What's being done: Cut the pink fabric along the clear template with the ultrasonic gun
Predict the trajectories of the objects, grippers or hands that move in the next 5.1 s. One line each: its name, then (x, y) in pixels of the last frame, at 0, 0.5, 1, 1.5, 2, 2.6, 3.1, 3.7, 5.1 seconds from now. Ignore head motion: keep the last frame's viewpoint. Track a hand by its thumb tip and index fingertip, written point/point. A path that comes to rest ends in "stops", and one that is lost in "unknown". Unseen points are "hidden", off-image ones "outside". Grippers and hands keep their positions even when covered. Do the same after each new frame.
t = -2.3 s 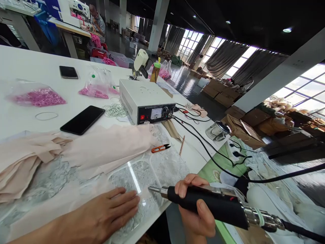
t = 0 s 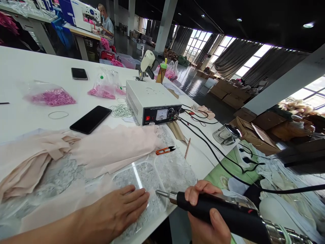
black ultrasonic cutting gun: (221, 213) (221, 213) (219, 213) (217, 211) (218, 209) (211, 207) (211, 206) (213, 207) (218, 202)
single sheer pink fabric piece: (75, 201) (75, 201) (76, 200) (76, 200) (80, 192) (76, 202) (75, 200) (75, 199) (97, 194)
left hand: (136, 219)/(151, 205) (135, 218)/(150, 206) (137, 216)/(151, 206) (136, 214)/(151, 204) (127, 209)/(151, 204) (136, 216)/(150, 205) (136, 213)/(150, 206) (128, 214)/(151, 208) (148, 193)/(144, 203)
right hand: (217, 209)/(207, 194) (217, 208)/(207, 192) (214, 209)/(204, 196) (209, 204)/(201, 197) (210, 203)/(202, 192) (206, 202)/(199, 192) (206, 203)/(198, 191) (204, 200)/(198, 189) (147, 208)/(147, 188)

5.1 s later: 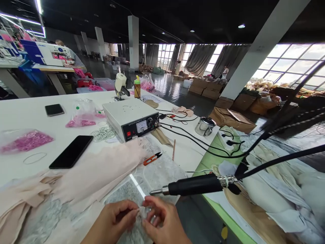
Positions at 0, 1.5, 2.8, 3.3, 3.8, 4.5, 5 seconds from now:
single sheer pink fabric piece: (86, 227) (63, 238) (61, 238) (63, 239) (67, 232) stops
left hand: (139, 208)/(139, 220) (116, 237)/(133, 222) (117, 243)/(134, 227) (130, 239)/(146, 219) (132, 236)/(146, 218) (130, 237)/(145, 216) (132, 238)/(144, 216)
right hand: (141, 225)/(140, 204) (154, 212)/(147, 209) (149, 198)/(147, 203) (150, 198)/(147, 205) (150, 210)/(143, 203) (150, 209)/(143, 200) (151, 209)/(141, 200)

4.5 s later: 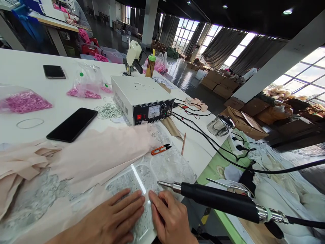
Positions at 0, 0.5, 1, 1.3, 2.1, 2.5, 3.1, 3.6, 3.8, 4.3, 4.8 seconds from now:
black ultrasonic cutting gun: (218, 200) (218, 200) (218, 200) (218, 200) (218, 200) (217, 195) (207, 192) stops
right hand: (156, 204)/(148, 192) (156, 204)/(147, 192) (160, 204)/(152, 192) (157, 203)/(148, 190) (180, 202)/(180, 192) (213, 186)/(203, 176) (198, 184)/(190, 180) stops

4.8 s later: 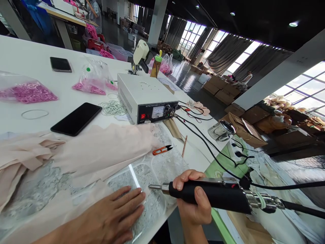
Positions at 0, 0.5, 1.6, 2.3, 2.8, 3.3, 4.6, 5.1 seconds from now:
black ultrasonic cutting gun: (208, 194) (208, 194) (207, 192) (213, 197) (213, 197) (212, 198) (204, 207) (200, 205)
single sheer pink fabric piece: (63, 208) (65, 207) (66, 206) (66, 207) (67, 206) (64, 207) (56, 221) (57, 217)
left hand: (129, 226)/(146, 208) (131, 227)/(147, 208) (130, 225)/(147, 211) (130, 224)/(148, 210) (131, 225)/(146, 210) (131, 226)/(146, 209) (129, 239)/(142, 212) (125, 235)/(142, 211)
right hand: (199, 187)/(191, 180) (199, 187)/(191, 180) (195, 184)/(190, 180) (201, 189)/(194, 185) (198, 189)/(193, 186) (199, 191)/(193, 185) (192, 197)/(184, 192) (187, 195)/(182, 191)

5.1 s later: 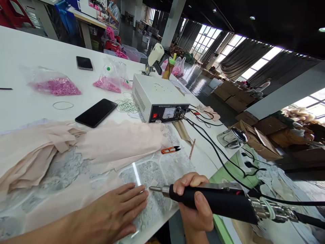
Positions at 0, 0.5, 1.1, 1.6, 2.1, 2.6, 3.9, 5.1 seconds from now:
black ultrasonic cutting gun: (212, 201) (213, 202) (217, 204) (220, 208) (219, 207) (218, 208) (233, 216) (233, 209)
single sheer pink fabric piece: (79, 195) (79, 194) (79, 194) (79, 195) (78, 196) (78, 195) (93, 223) (104, 226)
left hand: (133, 222)/(150, 203) (133, 222)/(151, 203) (133, 221)/(151, 204) (135, 222)/(151, 205) (137, 223)/(151, 204) (141, 229)/(151, 205) (133, 199)/(143, 200) (134, 198)/(142, 204)
right hand: (199, 191)/(193, 188) (199, 192)/(193, 189) (204, 193)/(197, 190) (206, 199)/(198, 194) (206, 197)/(199, 192) (203, 199)/(196, 195) (215, 201)/(209, 194) (215, 193)/(210, 185)

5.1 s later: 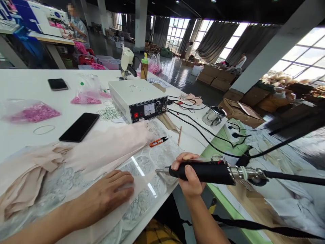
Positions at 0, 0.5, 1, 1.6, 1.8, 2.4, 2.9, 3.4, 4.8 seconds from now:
black ultrasonic cutting gun: (202, 172) (201, 164) (201, 164) (198, 163) (198, 163) (199, 165) (198, 166) (197, 164) (197, 162)
single sheer pink fabric piece: (102, 220) (110, 202) (110, 196) (105, 197) (106, 198) (107, 195) (108, 196) (102, 197) (100, 198)
left hand: (127, 192)/(135, 195) (136, 190)/(139, 191) (137, 193)/(143, 190) (135, 196)/(131, 188) (135, 197)/(132, 187) (136, 196)/(133, 185) (136, 196)/(133, 186) (134, 198)/(133, 188) (133, 194)/(129, 191)
right hand: (187, 165)/(184, 160) (186, 158)/(184, 155) (185, 158)/(184, 154) (182, 157)/(182, 153) (182, 157)/(182, 153) (184, 159)/(183, 154) (182, 160)/(181, 156) (182, 159)/(181, 155) (182, 157)/(180, 153)

